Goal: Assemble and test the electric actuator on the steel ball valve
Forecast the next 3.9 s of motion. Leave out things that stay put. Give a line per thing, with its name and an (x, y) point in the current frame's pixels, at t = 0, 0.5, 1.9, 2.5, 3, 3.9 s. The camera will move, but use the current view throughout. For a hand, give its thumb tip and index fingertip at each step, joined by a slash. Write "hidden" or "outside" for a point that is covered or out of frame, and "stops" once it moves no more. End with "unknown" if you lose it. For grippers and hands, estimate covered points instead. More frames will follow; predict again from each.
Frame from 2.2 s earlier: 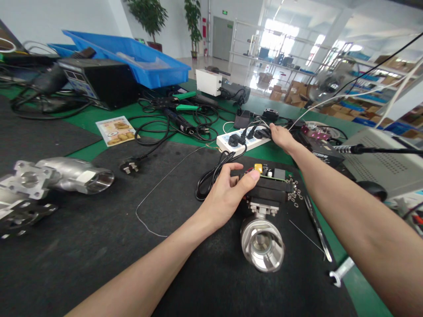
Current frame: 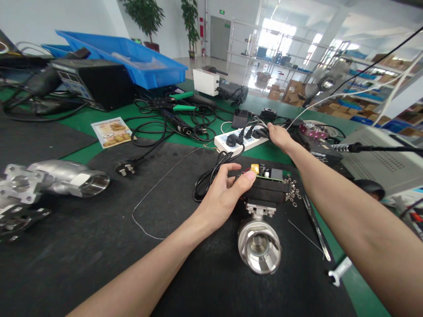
steel ball valve with black electric actuator: (260, 213) (260, 214) (267, 244) (267, 244) (266, 244) (264, 240)
left hand: (254, 172)/(244, 168) (252, 172)/(244, 168) (280, 214)/(262, 172) (278, 214)/(261, 172) (278, 213)/(261, 172) (275, 207)/(259, 172)
right hand: (262, 133)/(266, 130) (263, 128)/(266, 129) (285, 210)/(304, 213) (285, 215)/(298, 216) (287, 212)/(298, 215) (286, 210)/(291, 210)

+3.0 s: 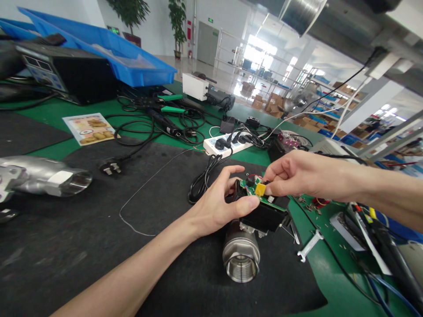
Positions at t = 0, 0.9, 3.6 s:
right hand: (266, 197)/(274, 200) (265, 195)/(269, 197) (252, 126)/(251, 137)

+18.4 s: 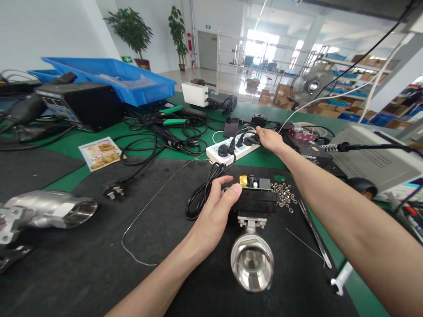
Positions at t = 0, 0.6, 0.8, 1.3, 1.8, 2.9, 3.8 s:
steel ball valve with black electric actuator: (252, 226) (257, 238) (258, 241) (267, 257) (251, 226) (276, 232) (267, 226)
left hand: (235, 184)/(235, 180) (245, 192)/(239, 179) (246, 195)/(238, 180) (273, 251)/(227, 196) (276, 243)/(225, 198) (289, 270)/(244, 185) (283, 264)/(248, 185)
right hand: (253, 136)/(258, 135) (253, 136)/(258, 135) (254, 136)/(258, 135) (267, 130)/(267, 131) (262, 277)/(279, 193) (319, 277)/(289, 176) (295, 204)/(270, 198)

